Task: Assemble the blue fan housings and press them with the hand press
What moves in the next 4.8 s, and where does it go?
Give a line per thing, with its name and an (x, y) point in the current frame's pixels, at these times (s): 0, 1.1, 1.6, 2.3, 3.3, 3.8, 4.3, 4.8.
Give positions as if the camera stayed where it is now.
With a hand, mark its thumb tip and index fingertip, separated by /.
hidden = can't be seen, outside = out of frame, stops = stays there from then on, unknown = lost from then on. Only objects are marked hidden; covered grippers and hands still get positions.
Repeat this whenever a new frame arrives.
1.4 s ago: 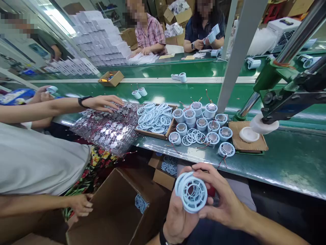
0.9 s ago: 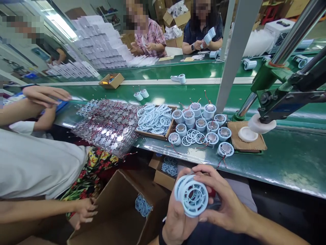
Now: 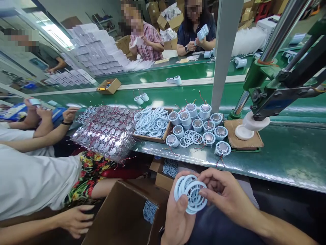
stack of light blue fan grille rings: (189, 194) (189, 189) (191, 188) (188, 184) (180, 187) stops
light blue fan grille ring: hidden (197, 191) (199, 190) (195, 183) (187, 186) (190, 184) (193, 186) (193, 184)
left hand: (183, 193)/(188, 176) (194, 189)/(189, 173) (196, 190)/(190, 173) (190, 181)/(187, 170) (181, 185)/(177, 173) (184, 184)/(176, 172) (188, 190)/(178, 175) (180, 188)/(179, 171)
right hand: (195, 189)/(194, 187) (196, 173)/(198, 188) (196, 174)/(202, 188) (195, 191)/(190, 182) (188, 200)/(182, 175) (198, 177)/(186, 169) (198, 191)/(187, 170) (199, 181)/(188, 168)

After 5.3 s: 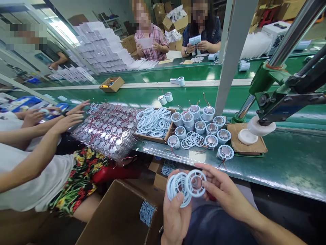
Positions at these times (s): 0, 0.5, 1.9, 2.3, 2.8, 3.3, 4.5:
stack of light blue fan grille rings: (179, 189) (171, 189) (175, 181) (183, 182) (194, 188) (196, 192) (194, 192)
light blue fan grille ring: (196, 183) (185, 167) (192, 138) (195, 137) stops
left hand: (181, 189)/(177, 172) (174, 189)/(169, 174) (177, 181)/(173, 168) (176, 175)/(184, 168) (186, 177)/(196, 170) (186, 181)/(198, 170) (199, 204)/(192, 172)
right hand: (198, 178)/(191, 164) (186, 167)/(181, 158) (198, 139)/(191, 132) (198, 151)/(202, 159) (198, 202)/(195, 167) (198, 207)/(194, 178) (202, 202)/(195, 175)

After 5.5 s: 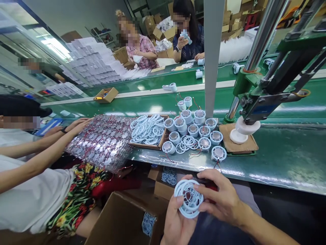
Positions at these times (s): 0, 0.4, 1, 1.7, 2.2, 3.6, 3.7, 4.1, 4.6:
stack of light blue fan grille rings: (188, 198) (191, 205) (192, 198) (172, 188) (186, 192) (185, 201) (185, 202) (183, 203) (183, 197)
light blue fan grille ring: (191, 196) (196, 206) (196, 197) (185, 141) stops
left hand: (182, 195)/(188, 178) (190, 204)/(191, 179) (190, 193)/(193, 179) (173, 184)/(173, 176) (176, 185)/(185, 176) (199, 213)/(188, 182) (200, 215)/(189, 183) (198, 220)/(191, 183) (192, 206)/(187, 179)
right hand: (201, 211)/(194, 188) (196, 186)/(195, 195) (196, 187)/(195, 189) (182, 164)/(186, 149) (193, 209)/(184, 177) (206, 214)/(195, 181) (207, 214)/(195, 181) (205, 218)/(195, 181) (204, 209)/(192, 180)

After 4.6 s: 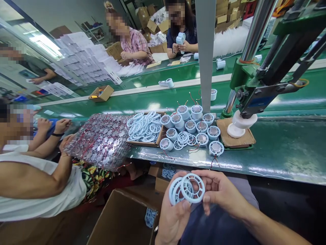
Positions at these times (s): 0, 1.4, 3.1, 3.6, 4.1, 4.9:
stack of light blue fan grille rings: (180, 192) (177, 198) hidden (180, 187) (182, 181) (199, 186)
light blue fan grille ring: (193, 188) (191, 201) (183, 138) stops
pair of blue fan housings: (213, 95) (213, 95) (213, 95) hidden hidden (258, 128)
left hand: (189, 201)/(184, 175) (186, 203)/(181, 184) unknown
right hand: (201, 203)/(189, 175) (198, 221)/(189, 199) (255, 145)/(250, 144) unknown

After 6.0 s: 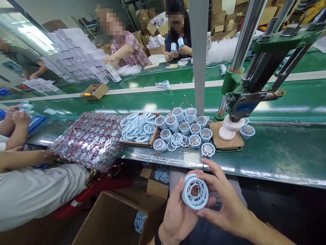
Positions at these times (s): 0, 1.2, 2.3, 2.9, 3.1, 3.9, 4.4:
stack of light blue fan grille rings: (195, 192) (172, 194) (181, 198) (182, 203) (182, 204) stops
light blue fan grille ring: hidden hidden (178, 199) (180, 205) (180, 206) (182, 206) (183, 209)
left hand: (185, 177)/(198, 173) (160, 182)/(174, 177) (172, 186)/(185, 177) (172, 190)/(186, 178) (171, 191)/(187, 179) (172, 191)/(188, 178) (173, 192)/(186, 182)
right hand: (198, 208)/(195, 177) (183, 206)/(176, 179) (180, 222)/(182, 183) (181, 231)/(182, 186) (182, 234)/(182, 187) (185, 236)/(181, 190) (180, 237)/(183, 190)

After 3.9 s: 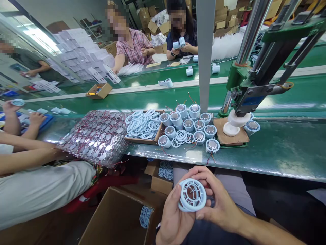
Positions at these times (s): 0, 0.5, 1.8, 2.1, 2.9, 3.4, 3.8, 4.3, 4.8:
stack of light blue fan grille rings: (191, 196) (190, 197) (171, 186) (169, 188) (181, 187) (178, 191) (177, 201) (179, 200) (180, 201)
light blue fan grille ring: (194, 195) (193, 198) (182, 154) (180, 137) stops
light blue fan grille ring: hidden hidden hidden hidden (192, 174) (188, 183) (189, 192) stops
left hand: (181, 183)/(195, 171) (180, 185)/(193, 175) (165, 176)/(171, 170) (163, 178)/(169, 172) (175, 175)/(183, 168) (186, 186)/(185, 175) (187, 195)/(185, 184) (180, 188)/(190, 183) (180, 190)/(192, 182)
right hand: (196, 223)/(189, 182) (190, 226)/(190, 183) (182, 160)/(181, 142) (179, 142)/(183, 130) (195, 179)/(185, 177) (193, 182)/(187, 173) (193, 203)/(188, 176) (197, 219)/(188, 178) (199, 214)/(189, 176)

